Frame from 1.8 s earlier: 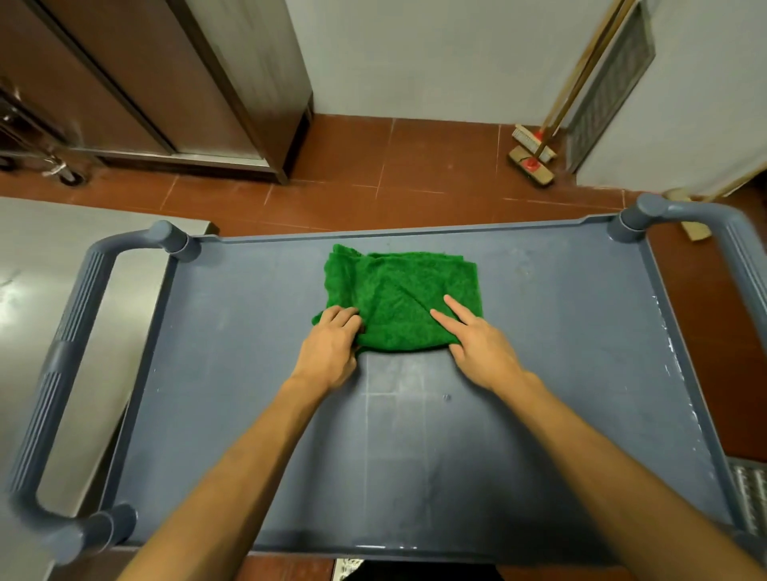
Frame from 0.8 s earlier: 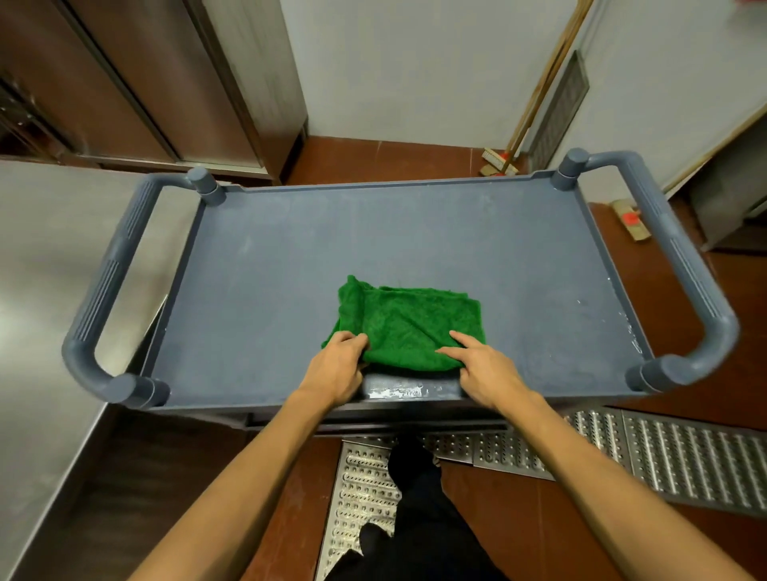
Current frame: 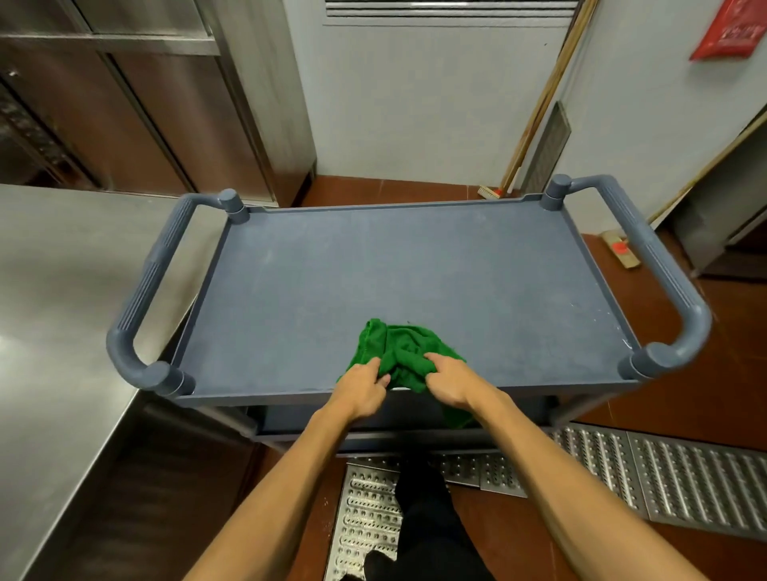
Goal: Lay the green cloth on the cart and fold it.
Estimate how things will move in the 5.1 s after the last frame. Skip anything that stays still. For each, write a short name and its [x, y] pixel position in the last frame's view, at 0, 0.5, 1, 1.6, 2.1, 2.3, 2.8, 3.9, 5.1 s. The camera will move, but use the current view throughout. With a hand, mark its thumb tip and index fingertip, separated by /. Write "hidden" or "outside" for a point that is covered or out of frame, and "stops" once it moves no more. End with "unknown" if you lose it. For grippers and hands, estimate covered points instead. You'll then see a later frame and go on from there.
green cloth: [405, 356] [416, 348] [475, 230] [535, 178] [524, 235] [525, 246] [527, 287] [491, 354] [362, 359]
left hand: [385, 375]/[376, 375] [364, 341]/[370, 335] [427, 219]/[435, 217] [489, 182]/[496, 174] [483, 260]/[491, 255] [484, 270]/[492, 265] [477, 311]/[489, 305] [430, 390]/[438, 384] [301, 398]/[307, 383]
right hand: [433, 379]/[427, 356] [468, 342]/[457, 339] [525, 220]/[522, 213] [577, 192]/[568, 174] [569, 270]/[544, 250] [573, 284]/[546, 264] [577, 333]/[550, 308] [531, 396]/[504, 370] [398, 380]/[375, 375]

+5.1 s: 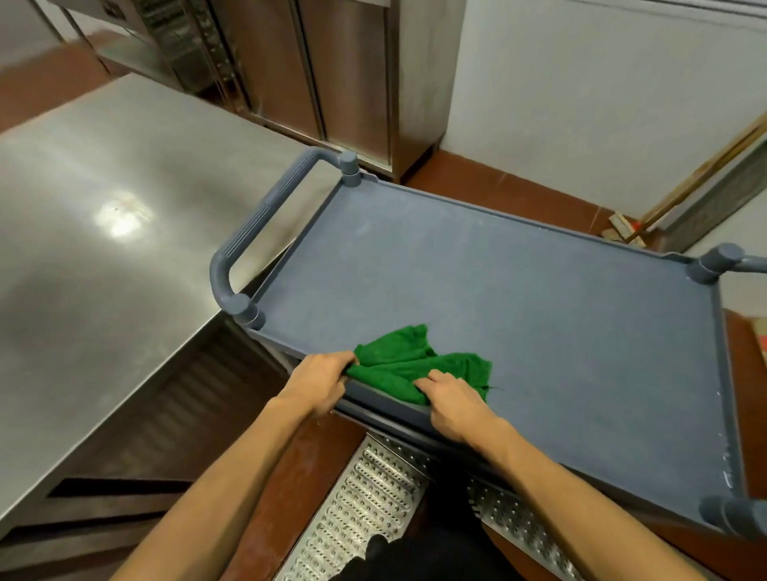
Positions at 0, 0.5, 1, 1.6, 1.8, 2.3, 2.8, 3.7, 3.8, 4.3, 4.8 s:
green cloth: [413, 365] [411, 382] [422, 451] outside outside outside outside outside outside outside outside
left hand: [345, 377]/[356, 366] [356, 367]/[349, 372] [381, 364]/[369, 408] outside/[431, 532] outside outside outside [268, 511]/[262, 515] [273, 517]/[268, 521] [223, 514]/[219, 523] [161, 559]/[228, 502]
right hand: [441, 402]/[420, 385] [470, 390]/[476, 388] [488, 431]/[490, 451] outside outside outside outside outside outside outside outside

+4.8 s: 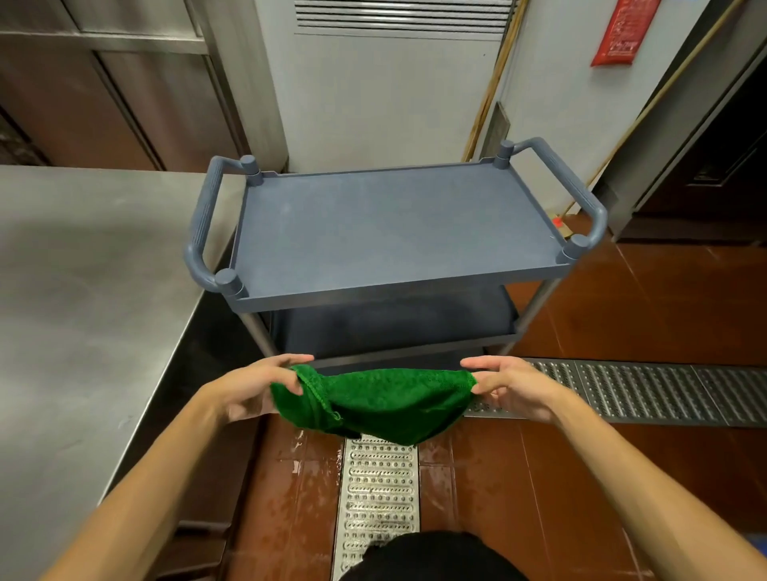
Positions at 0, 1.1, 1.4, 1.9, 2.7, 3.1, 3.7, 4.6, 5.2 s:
green cloth: [378, 403] [387, 396] [378, 417] [395, 385] [390, 336] [386, 336] [347, 257] [348, 300] [351, 325]
left hand: [300, 395]/[317, 363] [308, 396]/[323, 402] [324, 402]/[316, 373] [317, 389]/[331, 376] [319, 342]/[333, 326] [324, 317]/[340, 327] [304, 267]/[308, 262] [313, 323]/[316, 317] [311, 348]/[317, 347]
right hand: [476, 396]/[456, 368] [457, 364]/[472, 369] [462, 424]/[455, 398] [446, 378]/[462, 363] [434, 316]/[430, 316] [401, 314]/[392, 316] [383, 256]/[380, 248] [382, 310]/[378, 302] [388, 331]/[384, 331]

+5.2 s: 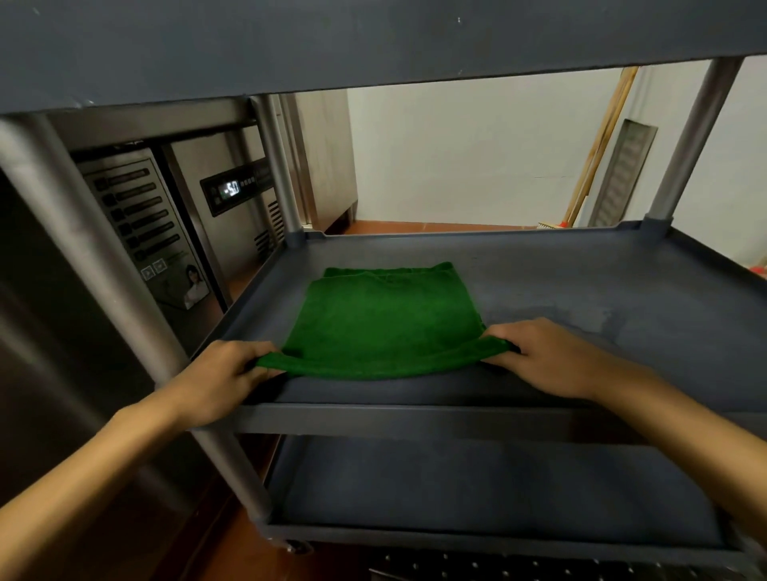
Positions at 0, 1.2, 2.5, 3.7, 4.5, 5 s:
green cloth: [383, 323] [387, 352] [347, 263] [352, 330] [387, 375] [458, 309]
left hand: [276, 371]/[291, 371] [333, 362]/[325, 354] [276, 272]/[287, 270] [272, 349]/[279, 348] [295, 374]/[283, 395] [355, 255]/[348, 268]
right hand: [482, 354]/[471, 354] [456, 381]/[447, 362] [396, 274]/[394, 269] [437, 341]/[416, 332] [483, 375]/[468, 362] [559, 253]/[549, 264]

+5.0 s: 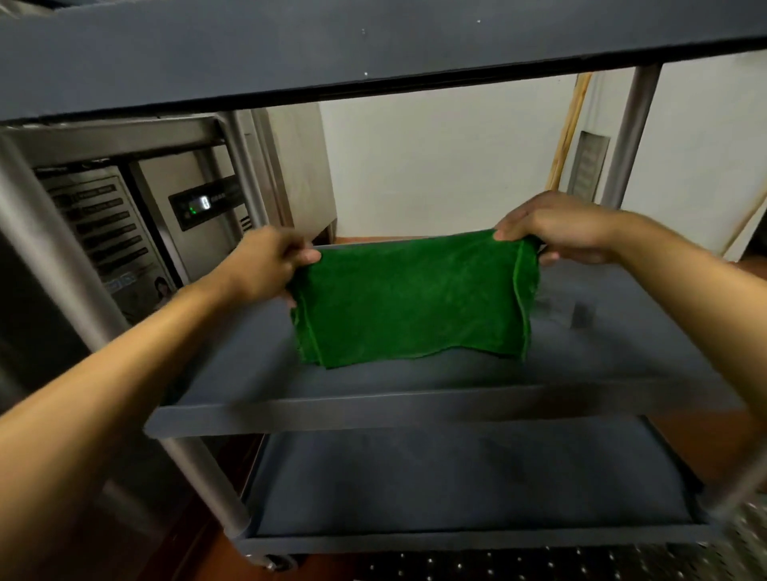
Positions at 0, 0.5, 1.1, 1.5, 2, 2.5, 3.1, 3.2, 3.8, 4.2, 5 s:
green cloth: [413, 300] [457, 191] [462, 253] [470, 271] [474, 294] [489, 320] [498, 336] [499, 343] [502, 361] [487, 359] [482, 364]
left hand: [314, 254]/[308, 266] [384, 168]/[389, 166] [405, 268]/[407, 271] [413, 281]/[409, 286] [410, 305]/[405, 309] [419, 335]/[413, 337] [431, 338]/[413, 357] [436, 349]/[412, 363] [427, 377]/[406, 388] [404, 349]/[391, 358] [393, 353]/[387, 367]
right hand: [501, 242]/[494, 253] [535, 148]/[531, 147] [530, 261]/[516, 241] [545, 275]/[522, 257] [552, 290]/[537, 296] [578, 321]/[555, 320] [587, 332]/[564, 332] [590, 338]/[566, 340] [603, 362]/[570, 363] [572, 356]/[572, 373] [573, 358]/[589, 383]

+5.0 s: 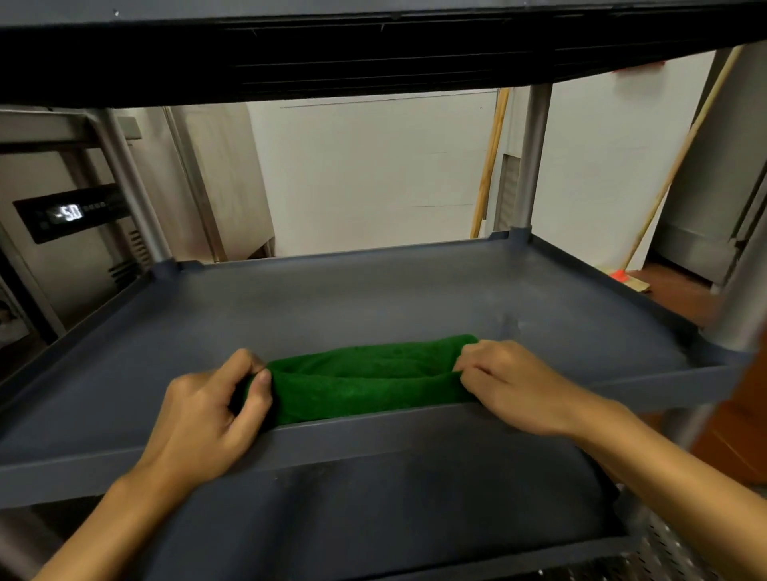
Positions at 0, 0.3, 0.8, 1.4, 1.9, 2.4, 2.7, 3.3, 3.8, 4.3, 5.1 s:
green cloth: [366, 380] [344, 360] [329, 350] [434, 228] [463, 253] [472, 263] [482, 275] [490, 304] [491, 334] [471, 344] [357, 353]
left hand: [259, 373]/[257, 391] [242, 343]/[240, 361] [242, 320]/[238, 332] [352, 193]/[348, 203] [412, 274]/[416, 273] [416, 278]/[415, 282] [418, 286]/[415, 291] [417, 316]/[413, 320] [409, 345]/[405, 350] [406, 352]/[402, 360] [305, 370]/[297, 387]
right hand: [461, 366]/[480, 391] [425, 356]/[444, 381] [413, 346]/[414, 359] [499, 166]/[494, 168] [529, 263]/[520, 262] [547, 269]/[536, 268] [561, 283]/[548, 283] [580, 323]/[579, 326] [583, 340]/[587, 345] [526, 358]/[549, 380] [379, 369]/[406, 395]

